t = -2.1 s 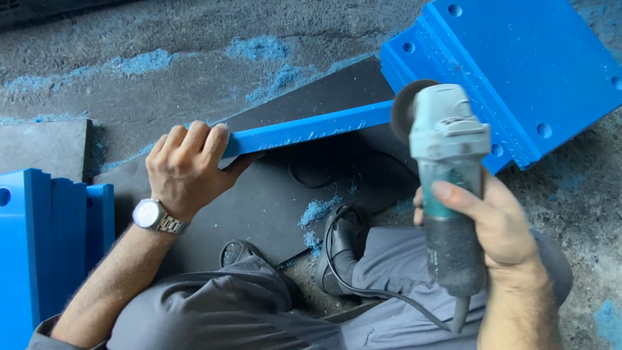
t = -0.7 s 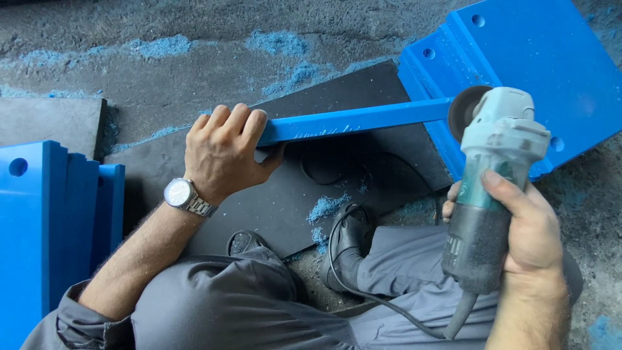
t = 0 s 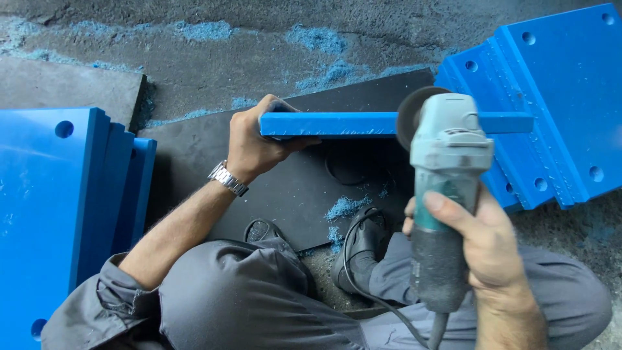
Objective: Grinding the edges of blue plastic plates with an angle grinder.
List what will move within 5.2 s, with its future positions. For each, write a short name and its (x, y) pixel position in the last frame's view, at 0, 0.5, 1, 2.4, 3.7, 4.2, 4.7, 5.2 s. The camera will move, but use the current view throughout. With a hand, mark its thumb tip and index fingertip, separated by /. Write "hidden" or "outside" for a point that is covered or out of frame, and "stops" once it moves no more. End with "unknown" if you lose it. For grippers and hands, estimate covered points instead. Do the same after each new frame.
angle grinder: (445, 190) (456, 199) (427, 194) (339, 203) (459, 220) outside (573, 227) (589, 228)
blue plastic plate with corner holes: (389, 124) (392, 122) (378, 123) (397, 129) (381, 137) (390, 139) (388, 77) (342, 103)
left hand: (312, 139)/(292, 116) (311, 138)/(289, 114) (308, 140)/(289, 114) (304, 141)/(287, 114) (309, 151)/(299, 123) (315, 154)/(302, 122) (355, 63)/(339, 11) (456, 50)/(460, 37)
right hand: (436, 195)/(427, 176) (441, 201)/(432, 181) (411, 203)/(403, 186) (324, 215)/(329, 190) (471, 221)/(439, 205) outside/(594, 224) (606, 227)/(545, 218) (617, 231)/(561, 220)

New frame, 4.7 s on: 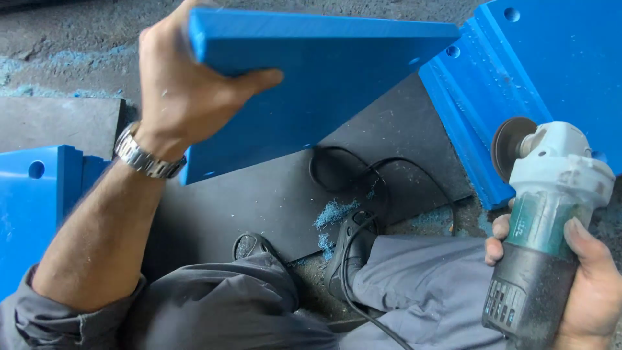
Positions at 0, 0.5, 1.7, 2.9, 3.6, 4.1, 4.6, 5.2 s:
angle grinder: (544, 224) (563, 223) (484, 225) (454, 154) (428, 165) (385, 173) (400, 170) (408, 166)
blue plastic plate with corner holes: (311, 87) (301, 109) (297, 124) (279, 132) (276, 134) (276, 134) (272, 134) (266, 137)
left hand: (271, 77)/(238, 25) (411, 38)/(413, 24) (234, 150)/(215, 128) (194, 164)/(161, 148) (192, 164)/(158, 147) (197, 164)/(162, 146) (201, 164)/(165, 146) (202, 163)/(165, 150)
right hand: (576, 224)/(517, 213) (590, 227)/(536, 214) (502, 230)/(462, 207) (446, 147)/(441, 140) (419, 165)/(416, 152) (375, 175)/(376, 163) (389, 166)/(389, 156) (396, 155)/(394, 153)

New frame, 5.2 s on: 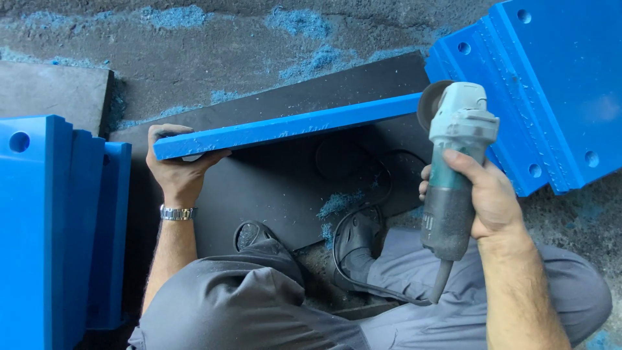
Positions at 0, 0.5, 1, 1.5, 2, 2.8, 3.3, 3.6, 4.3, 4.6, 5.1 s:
angle grinder: (455, 165) (432, 169) (327, 186) (327, 185) (359, 180) (233, 195) (253, 195) (215, 198) (249, 205) (199, 219) (360, 184)
blue plastic plate with corner holes: (296, 126) (295, 126) (275, 129) (281, 127) (301, 121) (298, 123) (298, 123) (292, 128) (312, 125) (301, 127) (303, 129)
left hand: (228, 150)/(188, 133) (227, 149)/(189, 132) (226, 148)/(188, 130) (225, 149)/(186, 132) (224, 149)/(186, 131) (215, 149)/(180, 133) (211, 151)/(174, 131) (213, 151)/(175, 134) (216, 156)/(184, 137) (217, 155)/(182, 137) (225, 158)/(189, 141)
right hand: (447, 154)/(437, 152) (428, 163)/(415, 159) (316, 195)/(317, 176) (311, 187)/(315, 172) (346, 179)/(347, 166) (203, 204)/(222, 179) (228, 202)/(244, 182) (186, 210)/(209, 188) (237, 198)/(237, 194) (174, 214)/(189, 204) (357, 166)/(344, 164)

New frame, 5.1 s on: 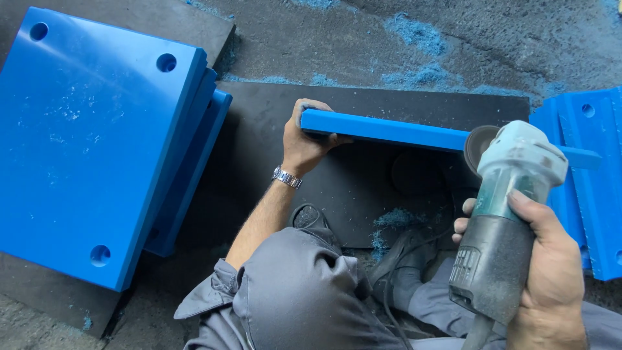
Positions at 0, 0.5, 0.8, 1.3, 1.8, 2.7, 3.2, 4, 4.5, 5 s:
angle grinder: (505, 214) (459, 224) outside (482, 237) outside outside outside outside (587, 322) (416, 257)
blue plastic plate with corner holes: (442, 139) (413, 138) (433, 140) (417, 141) (420, 142) (470, 106) (512, 135) (517, 104) (514, 155) (518, 185)
left hand: (348, 138)/(325, 111) (333, 135)/(324, 111) (332, 134)/(322, 109) (335, 137)/(318, 109) (330, 137)/(322, 114) (583, 114)/(611, 74) (617, 180)/outside (421, 34)/outside (421, 136)/(414, 100) (412, 164)/(408, 134)
right hand: (518, 196)/(486, 188) (465, 215)/(441, 204) outside/(587, 236) (506, 237)/(478, 218) outside outside outside outside/(588, 295) outside/(555, 289) (444, 286)/(418, 238)

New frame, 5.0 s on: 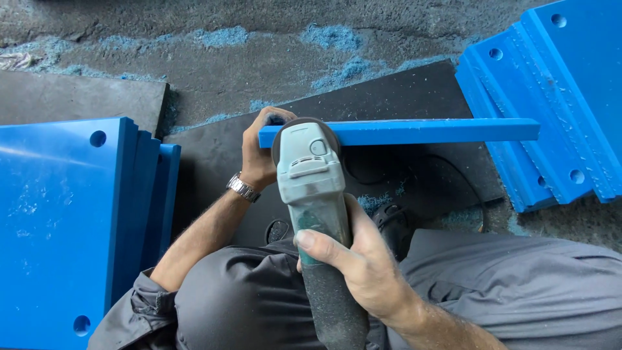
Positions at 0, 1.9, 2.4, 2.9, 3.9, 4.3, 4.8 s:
angle grinder: (319, 224) outside (474, 191) (453, 189) (451, 183) stops
blue plastic plate with corner holes: (398, 132) (343, 57) (302, 47) (315, 61) (374, 68) (343, 78) (273, 153)
left hand: (308, 147)/(292, 124) (292, 33)/outside (256, 23)/outside (284, 53)/(273, 23) (304, 62)/(276, 10) (265, 54)/(215, 13) (192, 153)/(188, 147)
right hand: (310, 236)/(310, 206) outside (469, 218)/(499, 190) (445, 208)/(471, 187) (501, 1)/(492, 4) (409, 37)/(429, 22) (299, 157)/(294, 133)

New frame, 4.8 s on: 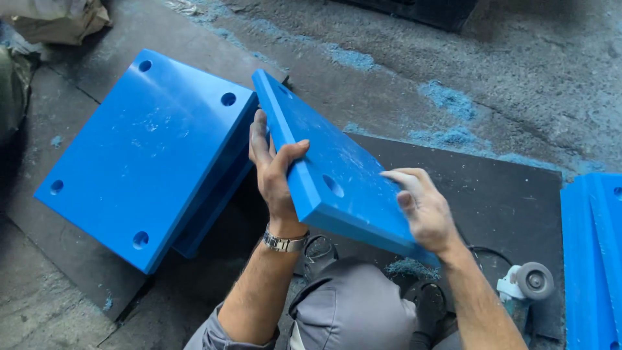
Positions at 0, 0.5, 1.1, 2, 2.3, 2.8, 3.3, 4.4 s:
blue plastic plate with corner holes: (345, 175) (335, 182) (292, 190) (207, 163) (187, 153) (187, 140) stops
blue plastic plate with corner holes: (610, 243) (610, 243) (610, 243) (610, 243) (610, 243) (610, 243) (610, 243) outside
left hand: (312, 154)/(311, 148) (236, 200)/(240, 167) (129, 327)/(143, 294) (107, 276)/(93, 280) (114, 250)/(84, 264) (125, 239)/(83, 238) (409, 224)/(418, 198) (527, 262)/(515, 252)
right hand: (397, 199)/(394, 174) (401, 220)/(398, 235) (351, 187)/(366, 194) (231, 128)/(249, 113) (218, 142)/(221, 104) (368, 204)/(376, 193) outside outside

